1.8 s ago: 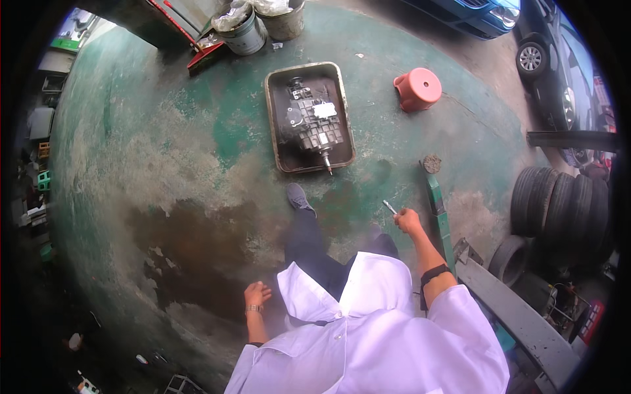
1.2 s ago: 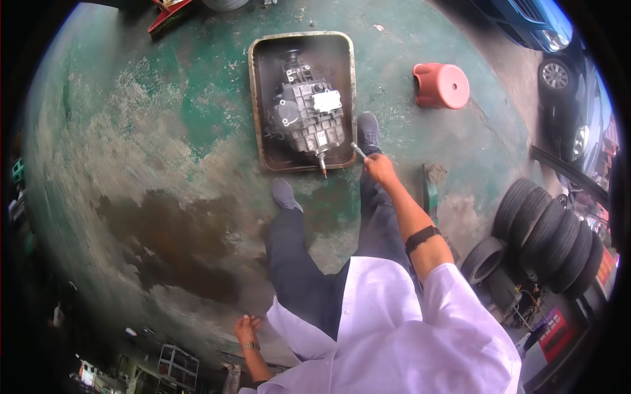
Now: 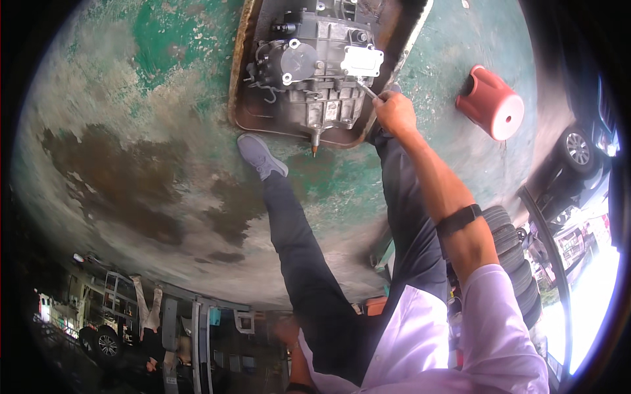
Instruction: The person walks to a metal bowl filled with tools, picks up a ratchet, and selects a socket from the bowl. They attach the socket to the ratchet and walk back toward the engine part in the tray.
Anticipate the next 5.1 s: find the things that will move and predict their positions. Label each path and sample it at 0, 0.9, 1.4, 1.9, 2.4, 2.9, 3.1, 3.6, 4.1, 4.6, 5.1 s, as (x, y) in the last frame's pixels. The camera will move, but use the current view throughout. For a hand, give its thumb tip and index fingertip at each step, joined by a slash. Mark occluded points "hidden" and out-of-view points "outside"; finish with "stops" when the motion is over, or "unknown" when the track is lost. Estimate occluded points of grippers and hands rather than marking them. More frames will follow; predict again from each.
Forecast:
slim chrome socket wrench: (369, 91) (370, 86) (361, 82) (366, 61) (381, 60) (387, 55) (383, 79) (336, 73) (348, 98) (441, 153) (275, 47)
left hand: (294, 316)/(290, 320) (289, 318)/(289, 320) (289, 316)/(291, 322) (288, 316)/(287, 323) (287, 318)/(288, 320) (288, 315)/(288, 318) (286, 314)/(286, 318) (293, 311)/(292, 313) (291, 302)/(288, 303) (262, 271)/(265, 271) (259, 286)/(267, 282)
right hand: (376, 99)/(380, 100) (378, 91)/(383, 95) (370, 92)/(372, 90) (377, 70)/(380, 69) (388, 68)/(388, 71) (394, 61)/(397, 62) (391, 88)/(393, 91) (349, 79)/(353, 85) (355, 111)/(363, 107) (451, 171)/(451, 171) (325, 113)/(335, 108)

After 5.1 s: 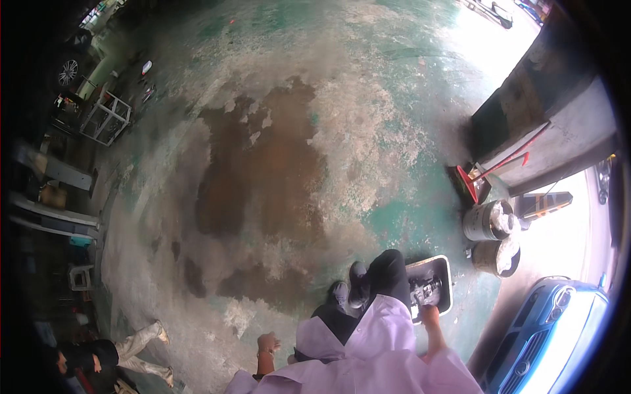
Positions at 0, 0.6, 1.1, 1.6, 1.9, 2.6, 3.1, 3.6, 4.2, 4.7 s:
slim chrome socket wrench: (426, 292) (423, 228) (418, 174) (382, 109) (363, 81) (330, 39) (289, 30) (256, 27) (237, 33) (211, 47)
left hand: (271, 332)/(275, 337) (292, 244)/(293, 247) (293, 206)/(297, 209) (287, 103)/(287, 107) (280, 120)/(283, 123) (262, 86)/(266, 90) (241, 66)/(243, 69) (222, 66)/(224, 65) (185, 78)/(188, 78) (170, 81)/(171, 82)
right hand: (418, 312)/(419, 313) (424, 239)/(427, 239) (420, 178)/(421, 182) (398, 123)/(399, 127) (386, 94)/(387, 96) (332, 40)/(335, 41) (300, 34)/(303, 34) (258, 27)/(259, 27) (238, 33)/(240, 31) (213, 43)/(215, 44)

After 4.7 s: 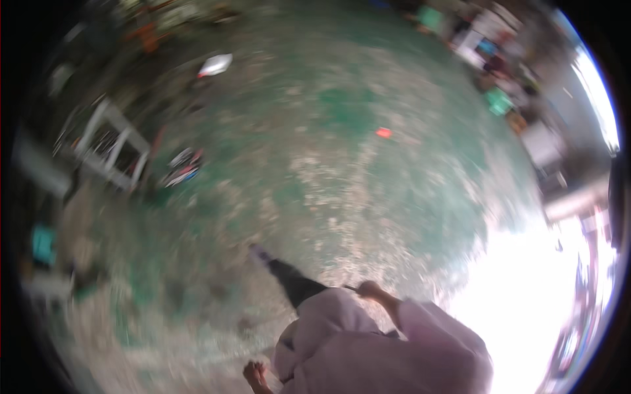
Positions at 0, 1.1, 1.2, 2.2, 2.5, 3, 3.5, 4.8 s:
slim chrome socket wrench: (351, 289) (257, 248) (253, 249) (211, 169) (220, 171) (215, 186) stops
left hand: (255, 360)/(257, 364) (144, 300)/(147, 303) (138, 294)/(141, 297) (131, 196)/(133, 200) (151, 187)/(151, 192) (164, 183)/(164, 181) (173, 184)/(175, 175) (169, 183)/(173, 176)
right hand: (361, 294)/(362, 295) (260, 248)/(263, 253) (255, 251)/(258, 256) (212, 174)/(213, 176) (220, 174)/(223, 176) (218, 186)/(220, 186) stops

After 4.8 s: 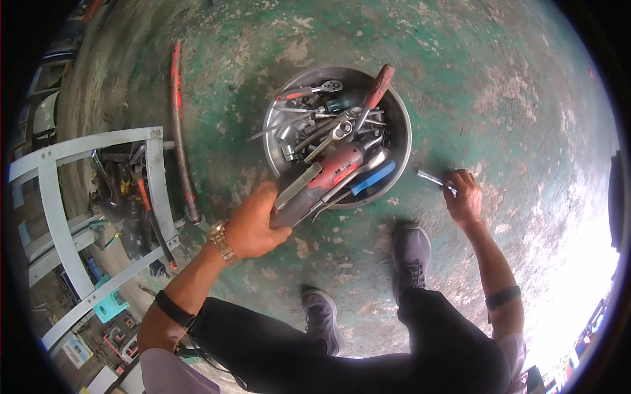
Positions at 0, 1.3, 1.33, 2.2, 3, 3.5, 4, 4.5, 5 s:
short chrome socket: (289, 153) hidden hidden (289, 144) (290, 149) (277, 155) (270, 160) (273, 159) hidden
left hand: (288, 228)/(287, 192) (281, 157)/(282, 155) (280, 157)/(281, 156) (272, 140)/(297, 153) (281, 156)/(289, 130) (262, 145)/(274, 150) (257, 147)/(261, 144) (278, 164)/(283, 159) (300, 162)/(302, 154)

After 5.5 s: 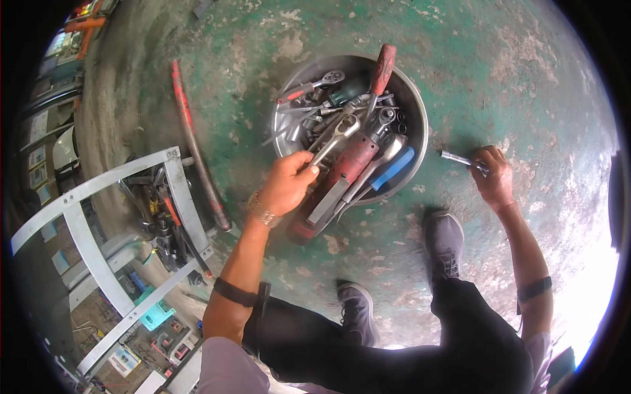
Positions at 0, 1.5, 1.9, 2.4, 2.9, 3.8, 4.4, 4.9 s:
slim chrome socket wrench: (461, 160) (462, 160) (462, 160) (459, 163) (442, 174) (374, 212) stops
chrome ratchet with black grip: (323, 152) (315, 164) (318, 171) (279, 168) (231, 245) (191, 272) (196, 278) (200, 276)
left hand: (316, 168)/(318, 164) (316, 185)/(316, 171) (316, 187)/(316, 172) (285, 181)/(282, 166) (240, 254)/(248, 250) (237, 258)/(245, 255) (237, 264)/(245, 261) (243, 267)/(250, 261)
right hand: (475, 168)/(479, 161) (475, 167)/(480, 161) (475, 167)/(479, 161) (473, 168)/(473, 162) (455, 176)/(456, 167) (331, 109)/(326, 96) (338, 123)/(336, 115) (320, 96)/(344, 90)

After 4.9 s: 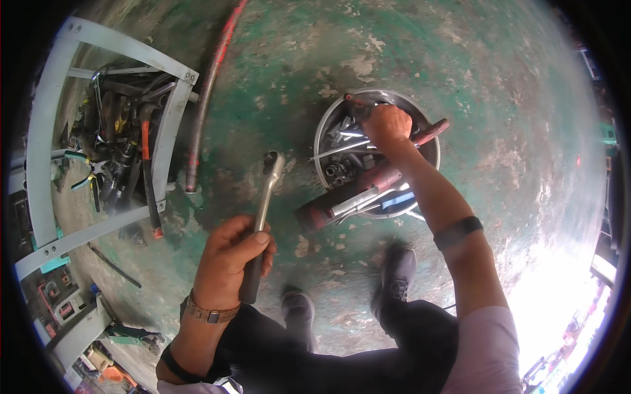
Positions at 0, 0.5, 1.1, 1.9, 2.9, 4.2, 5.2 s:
short chrome socket: hidden hidden (334, 113) (295, 170) (294, 155) (291, 162) (288, 154)
left hand: (265, 233)/(268, 230) (267, 236)/(268, 233) (265, 238)/(269, 231) (264, 236)/(266, 230) (267, 244)/(263, 223) (251, 249)/(240, 226) (250, 250)/(240, 227)
right hand: (359, 115)/(376, 122) (369, 119)/(380, 117) (341, 103)/(329, 118) (300, 187)/(285, 153) (296, 173)/(294, 145) (303, 169)/(289, 153) (285, 175)/(284, 151)

